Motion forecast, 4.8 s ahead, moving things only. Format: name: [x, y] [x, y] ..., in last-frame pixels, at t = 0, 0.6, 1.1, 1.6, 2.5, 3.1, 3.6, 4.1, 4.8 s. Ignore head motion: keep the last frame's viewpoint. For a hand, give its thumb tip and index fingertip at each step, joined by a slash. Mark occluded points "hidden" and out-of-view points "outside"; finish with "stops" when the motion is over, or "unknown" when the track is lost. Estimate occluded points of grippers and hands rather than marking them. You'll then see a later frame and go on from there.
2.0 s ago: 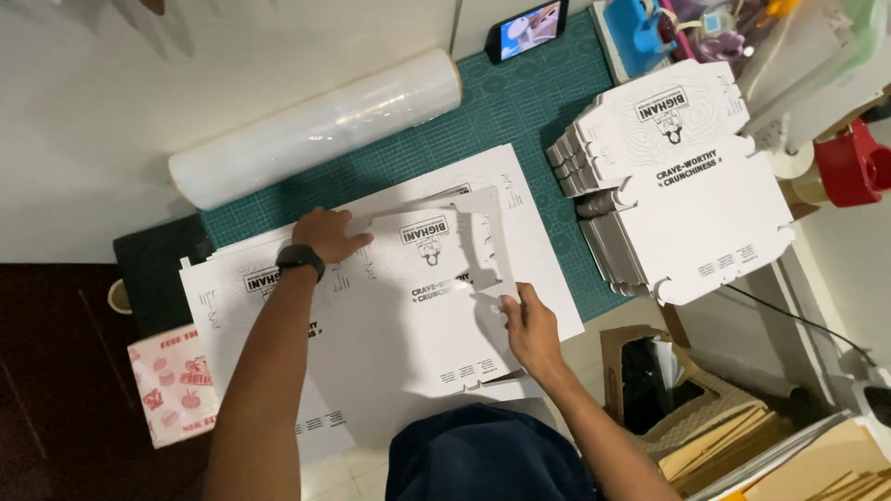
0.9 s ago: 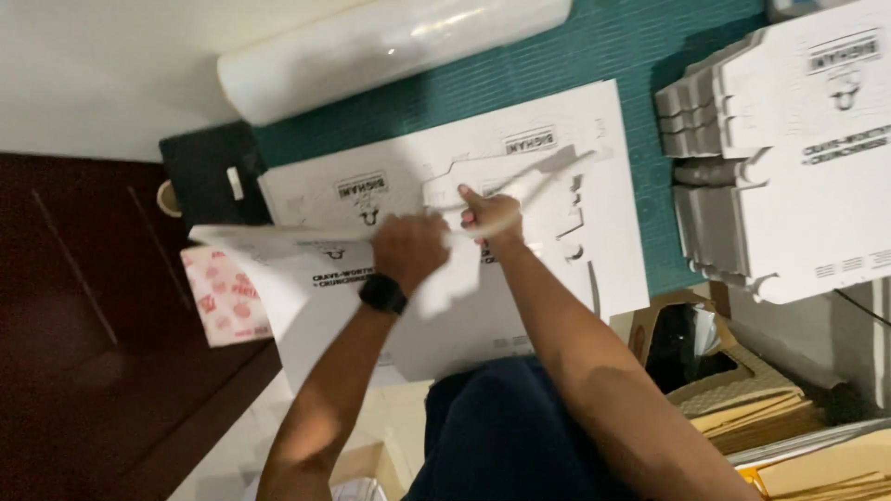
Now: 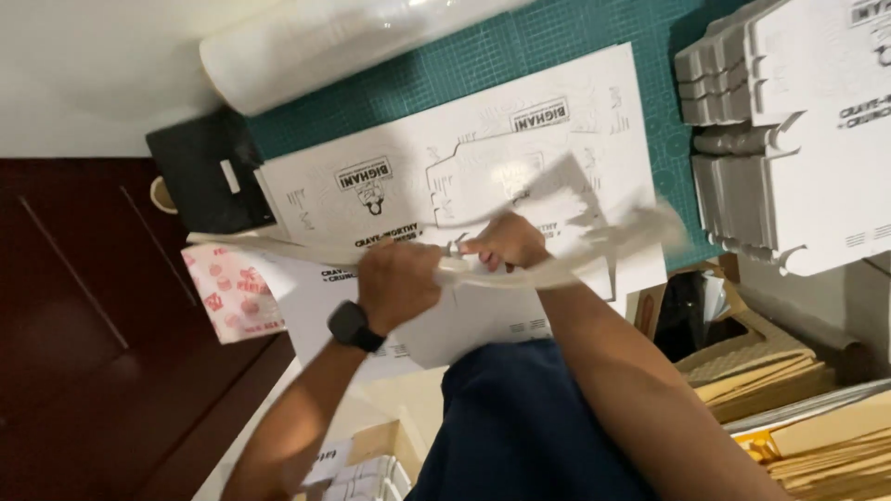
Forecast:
large white printed die-cut cardboard sheet: [425, 285] [427, 254] [425, 262] [457, 280] [419, 273] [435, 283] [441, 287] [425, 266] [434, 270]
white printed flat box blank: [512, 230] [524, 235] [525, 238] [538, 243] [518, 232] [524, 245] [530, 243] [516, 233] [510, 239]
left hand: [434, 273]/[433, 274] [359, 236]/[307, 215] [273, 301]/[264, 303] [387, 396]/[365, 440] [277, 333]/[261, 342] unknown
right hand: [461, 253]/[482, 263] [457, 278]/[474, 297] [455, 276]/[473, 296] [478, 285]/[485, 308] [465, 273]/[480, 296] [463, 332]/[494, 344] [478, 330]/[492, 341] [474, 324]/[498, 340] [478, 348]/[500, 351]

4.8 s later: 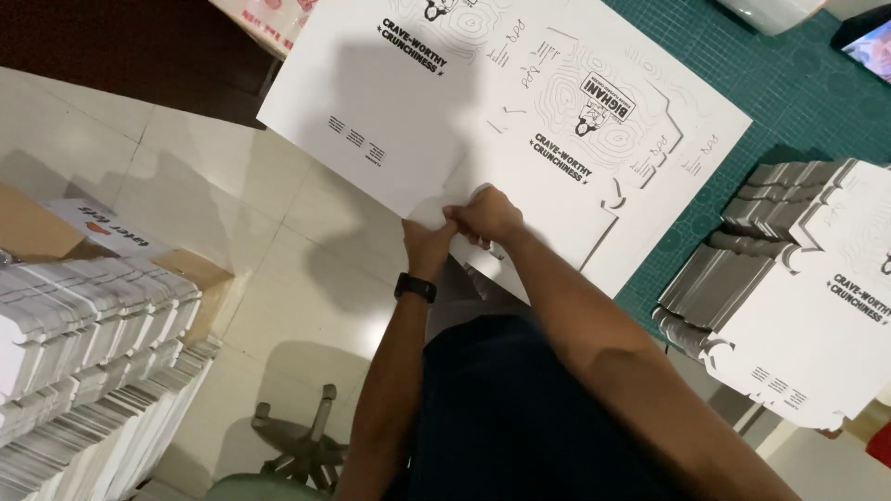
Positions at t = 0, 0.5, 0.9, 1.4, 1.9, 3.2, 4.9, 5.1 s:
large white printed die-cut cardboard sheet: [487, 118] [498, 102] [496, 85] [532, 76] [510, 108] [513, 119] [557, 102] [552, 129]
white printed flat box blank: [560, 160] [559, 160] [558, 164] [555, 165] [565, 165] [554, 167] outside outside
left hand: [463, 211]/[434, 205] [455, 217]/[418, 209] [406, 178]/[403, 198] [436, 189]/[415, 190] [402, 179]/[393, 207] [519, 283]/[526, 266] [539, 262]/[552, 249] [530, 266]/[540, 261]
right hand: [448, 214]/[461, 233] [444, 208]/[462, 231] [454, 212]/[464, 230] [453, 212]/[469, 217] [559, 256]/[553, 260] [514, 274]/[502, 267] outside outside

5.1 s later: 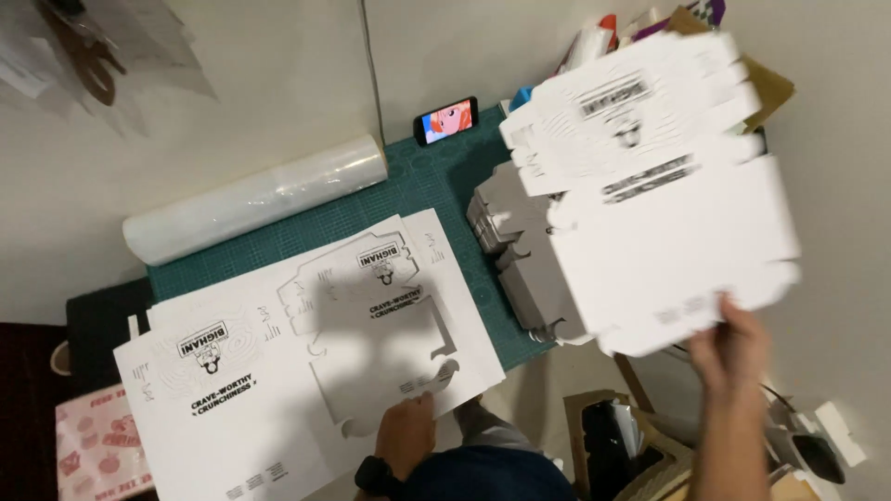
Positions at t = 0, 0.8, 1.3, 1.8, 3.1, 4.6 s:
large white printed die-cut cardboard sheet: [303, 373] [325, 370] [319, 371] [299, 386] [283, 367] [317, 304]
white printed flat box blank: [654, 195] [575, 233] [582, 239] stops
left hand: [427, 417]/[428, 406] [449, 417]/[451, 410] [377, 477]/[374, 477] [281, 489]/[301, 492] [321, 463]/[312, 438] [298, 411]/[316, 377]
right hand: [720, 304]/[728, 266] [640, 294]/[638, 311] [471, 362]/[478, 361] [336, 458]/[322, 437] [366, 438]/[372, 448] [451, 139]/[472, 124]

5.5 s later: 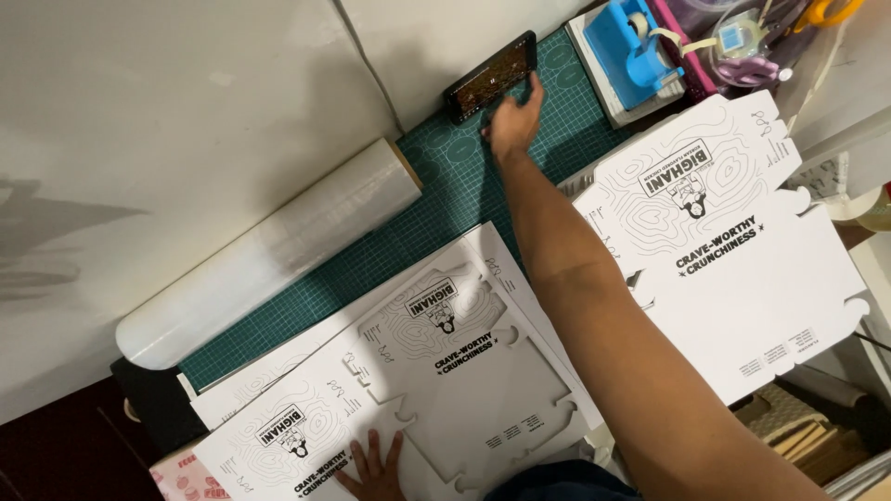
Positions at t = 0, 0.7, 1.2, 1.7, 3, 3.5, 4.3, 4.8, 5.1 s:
large white printed die-cut cardboard sheet: [390, 424] [392, 419] [400, 422] [395, 429] [397, 416] [397, 426] [408, 409] [405, 415] [409, 421]
left hand: [389, 474]/[397, 432] outside/[400, 429] outside/[401, 426] outside/[405, 470] outside outside/[403, 457] outside/[403, 447] outside/[400, 450] outside/[393, 441]
right hand: [510, 98]/[540, 74] [514, 129]/[535, 103] [506, 479]/[510, 487] outside/[481, 496] outside outside/[448, 498] [489, 491]/[460, 499] outside outside

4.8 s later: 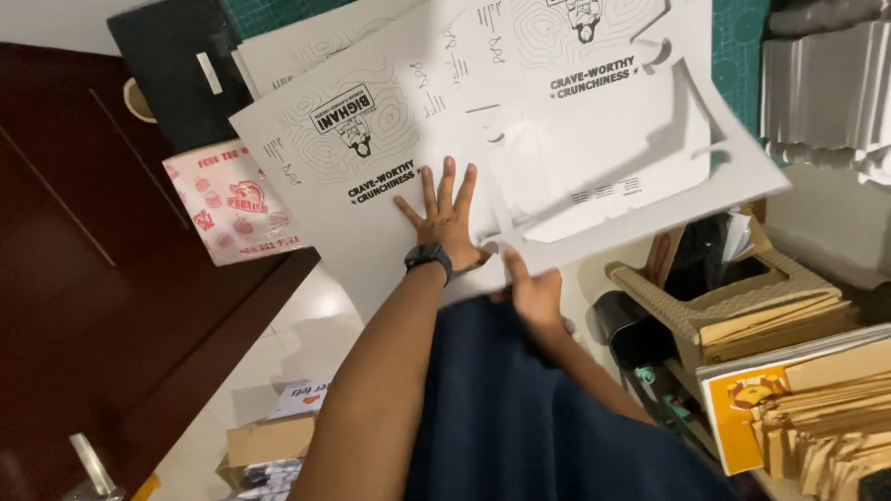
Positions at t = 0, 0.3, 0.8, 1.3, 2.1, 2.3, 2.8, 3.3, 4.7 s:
large white printed die-cut cardboard sheet: [487, 139] [491, 147] [478, 144] [456, 167] [448, 171] [444, 183] [454, 162] [445, 140] [437, 136]
left hand: [478, 260]/[471, 177] [480, 258]/[463, 168] [354, 280]/[351, 275] [354, 273]/[361, 279] [399, 288]/[397, 294] [397, 306]/[399, 312] [379, 296]/[380, 317] [371, 315]/[369, 319] [280, 153]/[284, 163]
right hand: [504, 257]/[507, 283] [511, 255]/[519, 266] [469, 277]/[482, 297] [353, 299]/[383, 296] [366, 332]/[395, 318] [367, 329]/[392, 321] [378, 328]/[402, 313] [389, 303]/[405, 292] [273, 161]/[287, 175]

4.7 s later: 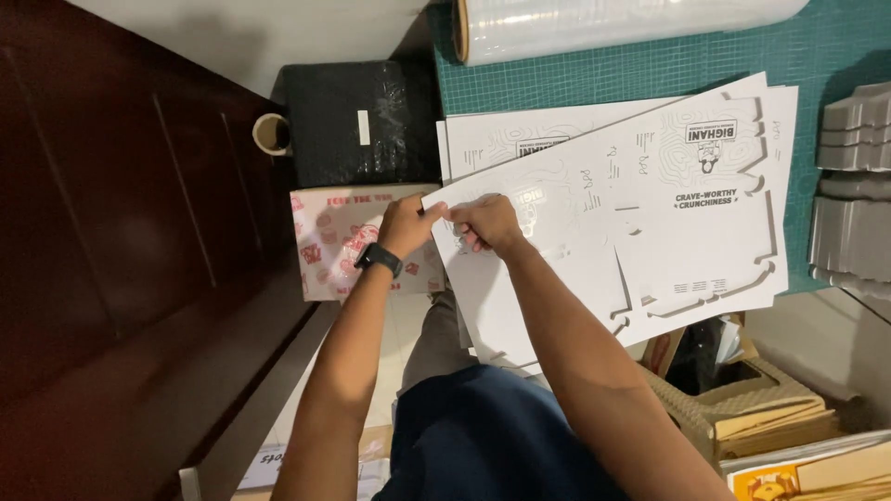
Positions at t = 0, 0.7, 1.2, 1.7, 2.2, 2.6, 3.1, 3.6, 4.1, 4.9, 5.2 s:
large white printed die-cut cardboard sheet: [613, 223] [622, 224] [614, 226] [619, 222] [617, 222] [620, 225] [623, 222] [619, 226] [619, 226] [629, 239] [650, 249]
left hand: [449, 210]/[440, 218] [453, 227]/[457, 216] [449, 213]/[436, 222] [443, 227]/[427, 225] [450, 232]/[442, 238] [474, 261]/[459, 277] [461, 251]/[450, 259] [455, 263]/[442, 266] [463, 263]/[450, 274] [477, 267]/[463, 274] [525, 278]/[512, 269]
right hand: [450, 217]/[460, 231] [453, 211]/[459, 225] [459, 239]/[465, 247] [458, 240]/[467, 249] [465, 231]/[463, 234] [479, 283]/[492, 295] [481, 291]/[488, 284] [487, 282]/[490, 283] [480, 290]/[492, 296] [504, 272]/[515, 281] [591, 155]/[595, 139]

